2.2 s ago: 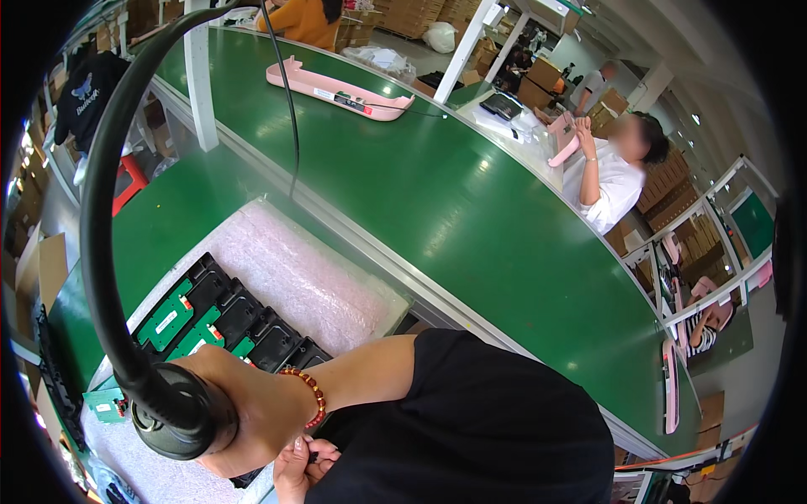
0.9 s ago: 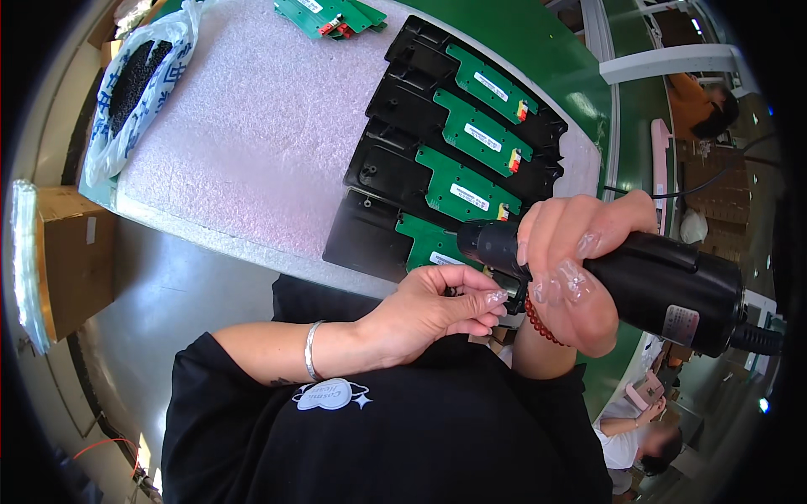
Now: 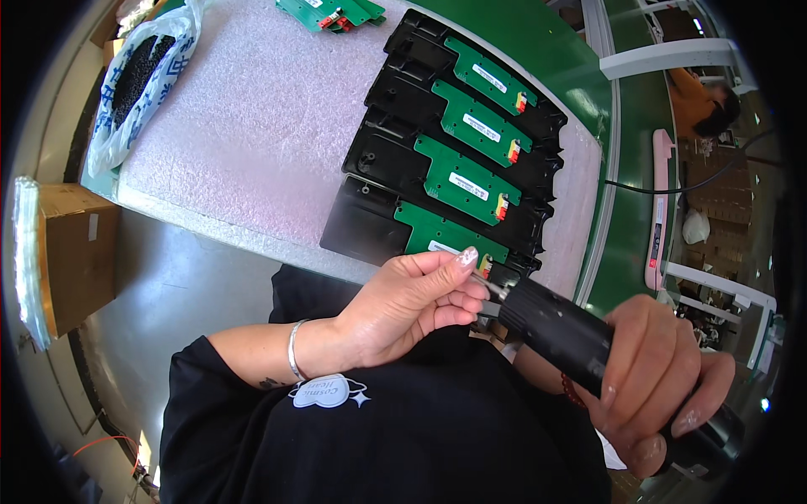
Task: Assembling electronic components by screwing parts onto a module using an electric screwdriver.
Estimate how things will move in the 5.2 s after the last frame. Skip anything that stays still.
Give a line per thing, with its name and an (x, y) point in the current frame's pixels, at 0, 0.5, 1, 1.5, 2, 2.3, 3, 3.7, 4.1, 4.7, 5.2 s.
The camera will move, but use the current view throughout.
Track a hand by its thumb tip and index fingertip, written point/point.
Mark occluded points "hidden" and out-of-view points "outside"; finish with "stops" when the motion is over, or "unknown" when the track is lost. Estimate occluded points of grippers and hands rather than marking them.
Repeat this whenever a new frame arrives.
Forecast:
black electric screwdriver: (612, 365) (593, 285) (628, 302) (639, 381) (609, 375) (581, 315) (550, 317) (563, 374) (564, 379) (543, 312) (560, 330)
left hand: (459, 262)/(487, 277) (456, 296)/(469, 311) (439, 284)/(445, 286) (418, 273)/(426, 285) (405, 271)/(420, 291) (431, 297)/(458, 304) (418, 291)/(436, 294) (413, 291)/(431, 289) (417, 299)/(435, 300) (422, 309)/(446, 318) (424, 297)/(442, 294)
right hand: (633, 442)/(684, 406) (566, 299)/(604, 251) (591, 341)/(655, 295) (605, 449)/(650, 424) (597, 440)/(654, 410) (587, 371)/(639, 321) (536, 363)/(593, 313) (574, 464)/(635, 422) (578, 464)/(641, 420) (534, 340)/(577, 297) (566, 379)/(624, 335)

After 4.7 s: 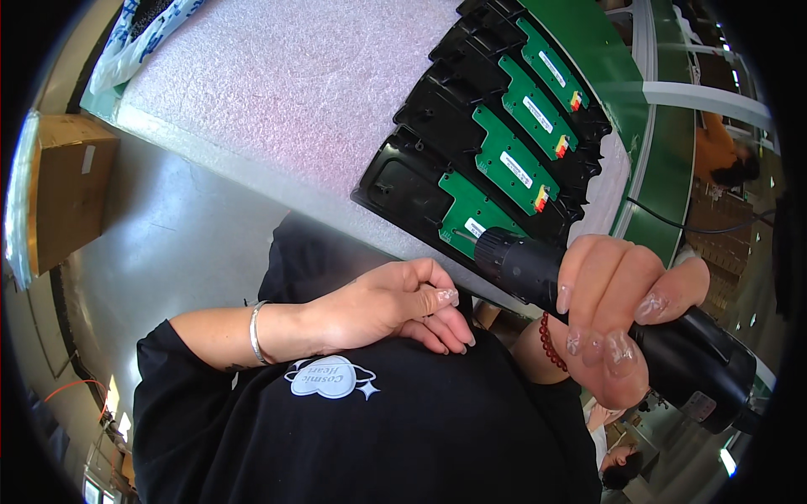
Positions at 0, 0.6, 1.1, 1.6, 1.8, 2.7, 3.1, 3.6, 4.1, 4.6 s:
black electric screwdriver: (618, 318) (625, 338) (621, 385) (620, 334) (620, 337) (617, 385) (599, 393) (618, 333) (622, 339) (620, 382)
left hand: (449, 288)/(469, 302) (455, 277)/(473, 276) (470, 270)/(486, 282) (469, 281)/(486, 299) (471, 289)/(480, 310) (471, 261)/(481, 290) (475, 259)/(489, 286) (475, 291)/(486, 311) (475, 281)/(484, 285) (492, 272)/(506, 288)
right hand: (602, 345)/(654, 308) (624, 388)/(682, 351) (631, 461)/(676, 437) (605, 374)/(656, 339) (600, 377)/(652, 344) (626, 461)/(669, 436) (589, 470)/(639, 450) (595, 373)/(649, 342) (612, 390)/(669, 357) (633, 447)/(671, 428)

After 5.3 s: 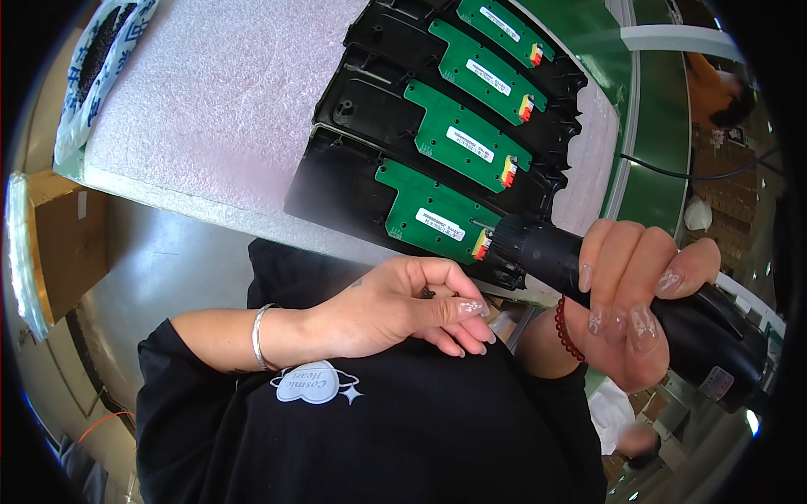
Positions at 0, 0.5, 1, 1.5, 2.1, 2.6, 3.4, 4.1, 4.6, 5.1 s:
black electric screwdriver: (624, 296) (637, 333) (619, 394) (645, 282) (647, 329) (617, 397) (616, 335) (621, 333) (626, 393) (635, 381)
left hand: (469, 296)/(484, 306) (463, 276)/(480, 274) (464, 259)/(483, 276) (468, 269)/(493, 283) (468, 289)/(487, 294) (464, 277)/(480, 286) (466, 299)/(487, 298) (472, 295)/(487, 295) (495, 269)/(506, 277) (501, 271)/(505, 282)
right hand: (633, 327)/(673, 294) (659, 420)/(710, 383) (630, 485)/(675, 469) (652, 296)/(684, 259) (655, 363)/(697, 327) (628, 489)/(673, 474) (598, 389)/(654, 345) (589, 389)/(649, 355) (647, 478)/(678, 461) (650, 469)/(684, 430)

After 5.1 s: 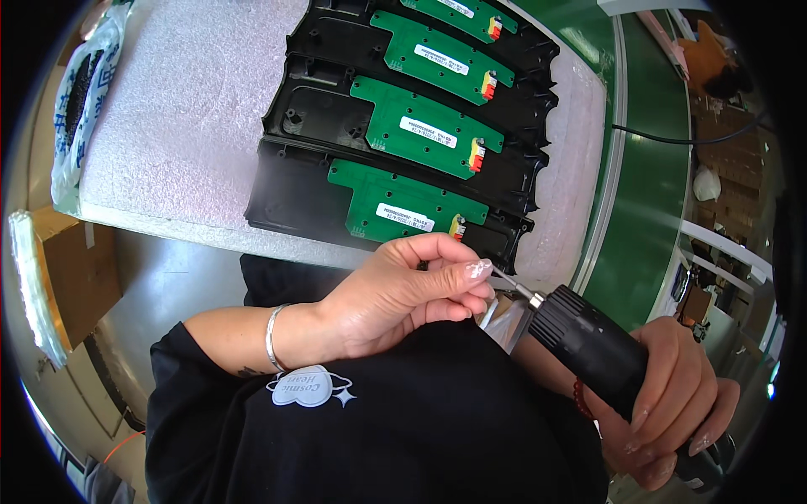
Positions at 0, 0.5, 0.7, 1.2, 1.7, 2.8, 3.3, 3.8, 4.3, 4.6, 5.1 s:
black electric screwdriver: (628, 378) (626, 378) (627, 375) (633, 275) (634, 276) (614, 123) stops
black housing with green circuit board: (382, 205) (382, 205) (382, 205) (382, 205) (382, 205) (392, 211) (437, 133) (412, 162) (472, 121) (303, 108) hidden
black housing with green circuit board: (422, 60) (422, 60) (422, 60) (422, 60) (422, 60) (422, 60) (422, 60) (423, 39) (485, 2) (418, 105) (478, 154)
left hand: (469, 262)/(477, 273) (475, 271)/(476, 282) (477, 276)/(474, 289) (434, 224)/(464, 233) (436, 216)/(464, 221) unknown
right hand: (644, 482)/(689, 433) (647, 481)/(697, 446) (659, 473)/(699, 424) (645, 306)/(679, 270) (629, 291)/(664, 251) (461, 257)/(470, 198) (505, 147)/(518, 104) (476, 92)/(485, 24) (484, 56)/outside (394, 153)/(402, 44) (490, 223)/(490, 119)

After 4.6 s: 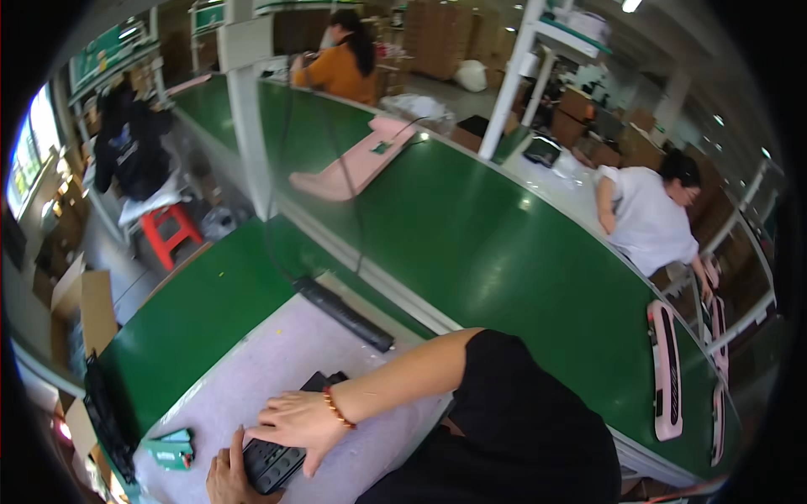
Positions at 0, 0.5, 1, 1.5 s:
black housing with green circuit board: (296, 428) (327, 425) hidden hidden
black housing with buttons: (107, 428) (107, 428) (102, 413) (208, 372)
left hand: (286, 490)/(251, 438) (268, 480)/(230, 441) (123, 406)/(103, 404) (242, 410)/(194, 365)
right hand: (311, 458)/(260, 426) (360, 443)/(316, 401) (556, 244)/(562, 235) (296, 341)/(286, 312)

